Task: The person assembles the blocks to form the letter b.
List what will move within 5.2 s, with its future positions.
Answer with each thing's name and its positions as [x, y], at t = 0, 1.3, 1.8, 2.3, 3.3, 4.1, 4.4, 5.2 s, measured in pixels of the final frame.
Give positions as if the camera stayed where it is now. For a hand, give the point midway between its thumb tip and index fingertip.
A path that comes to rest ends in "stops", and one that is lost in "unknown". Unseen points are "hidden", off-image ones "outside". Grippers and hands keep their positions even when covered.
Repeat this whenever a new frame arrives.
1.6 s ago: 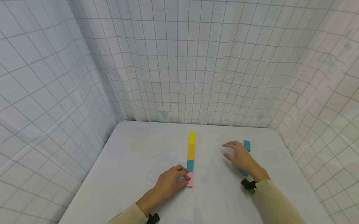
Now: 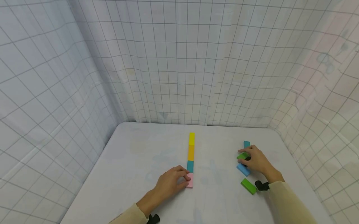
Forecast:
green block: [243, 156] [242, 155] [238, 154] [232, 153] [216, 154] [207, 154] [206, 153] [203, 154]
right hand: [232, 157] [231, 156] [227, 154] [222, 154] [206, 155] [197, 155] stops

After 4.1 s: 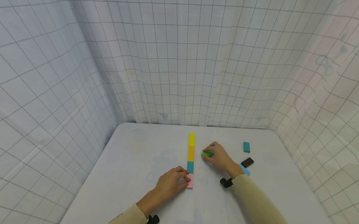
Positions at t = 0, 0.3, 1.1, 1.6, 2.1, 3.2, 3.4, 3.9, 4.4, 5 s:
right hand: [197, 155] [196, 155] [196, 155] [193, 155] [193, 155] [193, 155] [193, 156] [193, 155] [202, 155] [217, 158]

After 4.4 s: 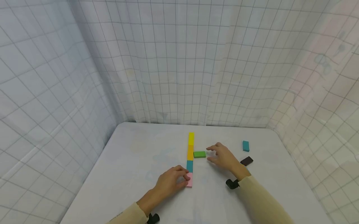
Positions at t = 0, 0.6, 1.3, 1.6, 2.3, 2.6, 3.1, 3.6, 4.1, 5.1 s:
green block: hidden [247, 184] [247, 184] [247, 184] [247, 184] [248, 185] [247, 184] [245, 184] [243, 181] [228, 170]
right hand: [201, 154] [216, 157] [230, 164] [232, 169] [236, 183] [237, 183] [236, 182] [234, 182] [232, 179] [219, 169]

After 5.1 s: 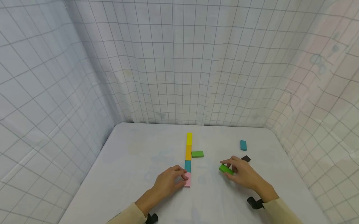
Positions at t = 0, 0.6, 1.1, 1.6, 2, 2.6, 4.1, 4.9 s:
green block: [226, 170] [218, 164] [214, 160] [212, 157] stops
right hand: [217, 168] [209, 162] [206, 158] [203, 157] [203, 156] [202, 155] [201, 156] [205, 156]

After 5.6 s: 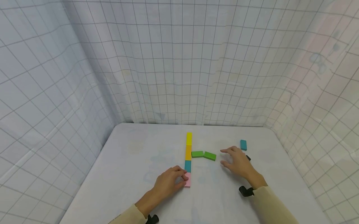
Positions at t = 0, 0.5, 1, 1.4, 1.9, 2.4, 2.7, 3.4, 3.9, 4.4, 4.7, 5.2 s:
light blue block: [240, 167] [240, 167] [240, 168] [238, 169] [236, 169] [236, 169] [236, 169] [232, 168] [226, 168] [221, 167] stops
right hand: [215, 157] [227, 163] [230, 169] [229, 171] [229, 171] [229, 171] [228, 171] [224, 169] [219, 170] [213, 170] stops

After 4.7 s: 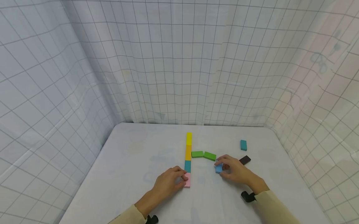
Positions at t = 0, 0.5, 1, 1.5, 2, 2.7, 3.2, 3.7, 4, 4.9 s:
right hand: [212, 170] [211, 169] [211, 170] [210, 170] [212, 170] [212, 170] [212, 170] [213, 170] [216, 168] [235, 161]

